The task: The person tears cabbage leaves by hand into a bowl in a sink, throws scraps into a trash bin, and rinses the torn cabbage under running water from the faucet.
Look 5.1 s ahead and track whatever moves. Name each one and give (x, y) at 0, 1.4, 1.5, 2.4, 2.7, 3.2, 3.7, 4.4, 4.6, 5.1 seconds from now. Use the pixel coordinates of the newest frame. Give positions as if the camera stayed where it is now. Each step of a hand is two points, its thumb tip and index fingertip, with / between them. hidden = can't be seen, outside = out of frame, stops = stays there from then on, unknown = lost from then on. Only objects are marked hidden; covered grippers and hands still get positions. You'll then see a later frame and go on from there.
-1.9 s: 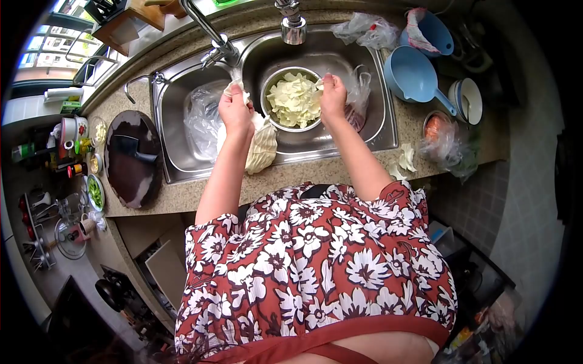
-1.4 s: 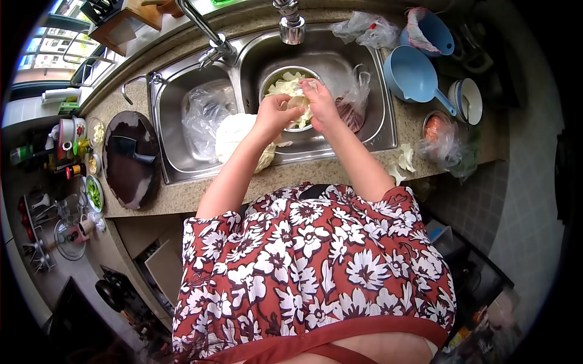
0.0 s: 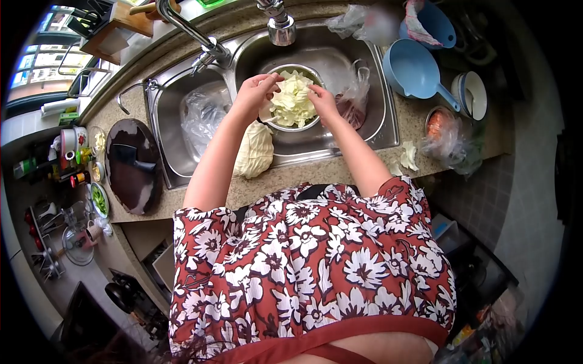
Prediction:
head of cabbage: (251, 149) (251, 149) (251, 149) (241, 153) (239, 150) (250, 146) (259, 148) stops
cabbage leaf: (310, 92) (423, 154) (418, 150) hidden hidden hidden hidden hidden hidden hidden
left hand: (277, 75)/(283, 80) (313, 158)/(316, 152) (306, 156)/(309, 150) (241, 164)/(207, 149) (242, 156)/(221, 148) (250, 155)/(227, 133) (256, 162)/(236, 132) (249, 159)/(234, 130) (247, 157)/(234, 130) (247, 161)/(239, 132)
right hand: (308, 93)/(308, 85) (423, 155)/(428, 150) (421, 153)/(426, 150) (261, 143)/(258, 123) (238, 139)/(234, 114) (259, 127)/(257, 114) (267, 117)/(262, 106) (263, 115)/(263, 112) (263, 114)/(263, 111) (263, 121)/(266, 114)

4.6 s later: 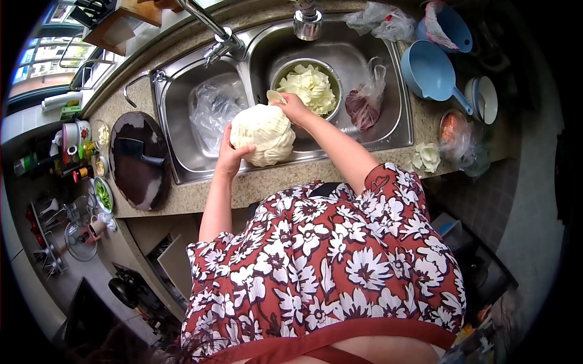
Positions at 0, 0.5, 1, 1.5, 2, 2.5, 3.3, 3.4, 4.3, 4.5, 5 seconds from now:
head of cabbage: (262, 135) (264, 138) (265, 140) (267, 149) (255, 145) (255, 143) (243, 150) stops
small cabbage leaf: (275, 96) (274, 100) (276, 111) (284, 114) (308, 102) (295, 120) (306, 115) (307, 113) (309, 95) (315, 98) (304, 114)
left hand: (255, 148)/(241, 120) (255, 152)/(246, 123) (255, 153)/(248, 122) (254, 164)/(246, 127) (246, 157)/(233, 132) (229, 138)/(217, 130) (274, 104)/(279, 97) (267, 97)/(274, 93) (261, 94)/(262, 85) (263, 102)/(268, 94) (300, 118)/(294, 118)
right hand: (269, 105)/(269, 102) (269, 112)/(272, 105) (276, 126)/(273, 126) (277, 120)/(274, 120) (302, 100)/(301, 98) (293, 115)/(292, 111) (314, 98)/(290, 103) (315, 96)/(290, 102) (295, 102)/(298, 98) (306, 96)/(306, 95) (307, 97)/(302, 95)

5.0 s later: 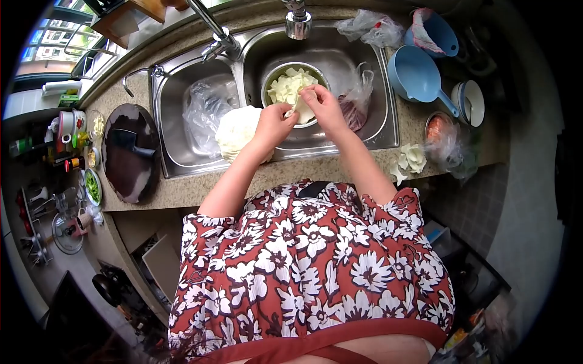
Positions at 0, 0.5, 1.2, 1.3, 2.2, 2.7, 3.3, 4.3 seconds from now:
head of cabbage: (241, 133) (241, 133) (241, 133) (241, 133) (241, 133) (240, 141) (233, 145) (232, 142)
small cabbage leaf: (302, 108) (288, 106) (319, 99) (318, 101) hidden hidden hidden hidden
left hand: (298, 112)/(292, 112) (283, 101)/(286, 104) (278, 97)/(278, 97) (281, 96)/(280, 95) (228, 94)/(234, 89) (226, 148)/(216, 146) (240, 149)/(222, 142) (247, 146)/(222, 137)
right hand: (306, 91)/(301, 90) (331, 84)/(326, 89) (320, 90)/(317, 91) (319, 92)/(317, 93) (298, 115)/(292, 108) (262, 149)/(256, 135) (254, 149)/(252, 143) (254, 131)/(254, 127)

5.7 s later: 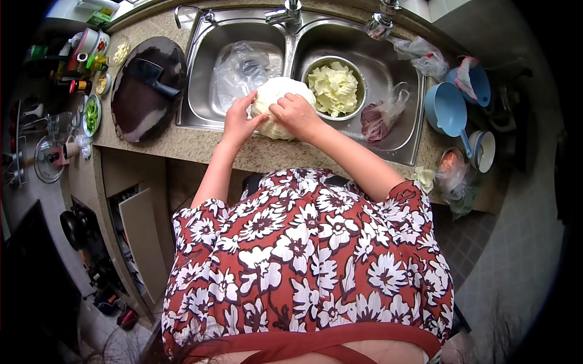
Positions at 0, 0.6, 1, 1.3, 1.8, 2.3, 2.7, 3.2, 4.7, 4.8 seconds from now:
head of cabbage: (282, 107) (282, 107) (284, 105) (289, 105) (289, 104) (292, 104) (293, 104) (295, 104) (302, 111) (301, 111)
left hand: (267, 119)/(256, 93) (267, 105)/(264, 90) (273, 100)/(266, 89) (282, 109)/(266, 98) (284, 107)/(266, 98) (287, 106)/(267, 96) unknown
right hand: (277, 117)/(278, 112) (281, 107)/(284, 103) (282, 102)/(285, 97) (302, 75)/(306, 74) (304, 97)/(303, 86) (303, 100)/(310, 85) (317, 92)/(316, 87) (302, 100)/(314, 83) (328, 90)/(334, 81) (333, 91)/(339, 84)

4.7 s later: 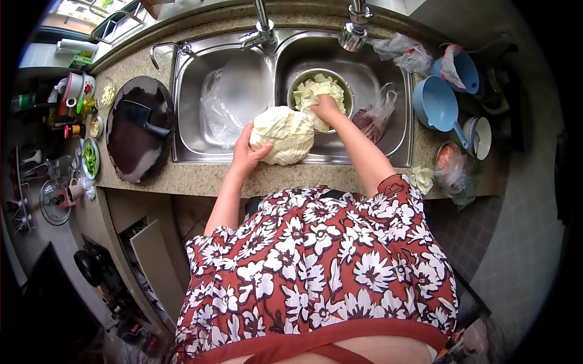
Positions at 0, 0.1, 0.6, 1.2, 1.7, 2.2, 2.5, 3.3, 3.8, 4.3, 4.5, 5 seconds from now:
head of cabbage: (282, 136) (281, 136) (282, 130) (282, 130) (286, 136) (276, 137) (271, 139) (262, 136) stops
bunch of cabbage leaves: (317, 118) (319, 118) (287, 92) (279, 93) (282, 94) (325, 114) (328, 124) (324, 109) (317, 109) (322, 110) (312, 109) (314, 102)
left hand: (273, 145)/(258, 124) (270, 145)/(256, 124) (271, 134)/(261, 118) (274, 130)/(262, 114) (279, 144)/(267, 117) (265, 146)/(253, 126) (257, 145)/(251, 132) (323, 105)/(311, 104) (313, 108)/(313, 108) (318, 103)/(320, 102) (307, 102)/(309, 100) (310, 92)/(310, 90)
right hand: (308, 108)/(313, 98) (313, 108)/(318, 100) (292, 94)/(287, 83) (278, 119)/(278, 82) (281, 100)/(283, 88) (318, 103)/(321, 99) (324, 112)/(326, 107) (330, 93)/(324, 92) (326, 96)/(319, 93) (323, 95)/(310, 94) (330, 95)/(322, 97) (321, 93)/(313, 92)

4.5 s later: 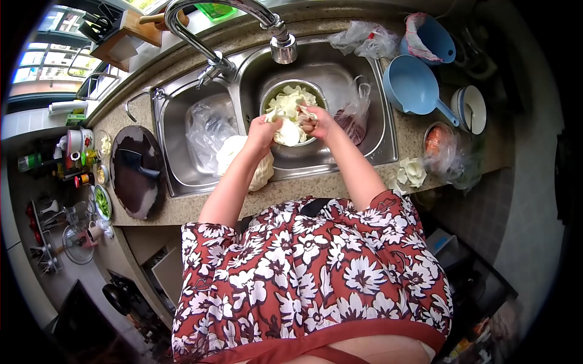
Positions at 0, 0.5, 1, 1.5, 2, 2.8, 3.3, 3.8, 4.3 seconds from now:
bunch of cabbage leaves: (290, 123) (289, 116) (291, 111) (291, 113) (288, 105) (289, 110) (279, 99) (281, 106) (286, 107)
left hand: (282, 118)/(283, 115) (282, 108)/(283, 105) (275, 101)/(275, 98) (277, 107)/(277, 104) (297, 110)/(292, 106) (294, 116)/(289, 109) (287, 106)/(282, 104) (284, 114)/(286, 109) (287, 113)/(290, 108)
right hand: (304, 104)/(297, 108) (293, 107)/(286, 106) (307, 102)/(299, 101) (303, 104)/(297, 97) (298, 99)/(297, 94) (304, 103)/(301, 102) (296, 117)/(299, 102) (294, 132)/(290, 107) (291, 102)/(292, 98)

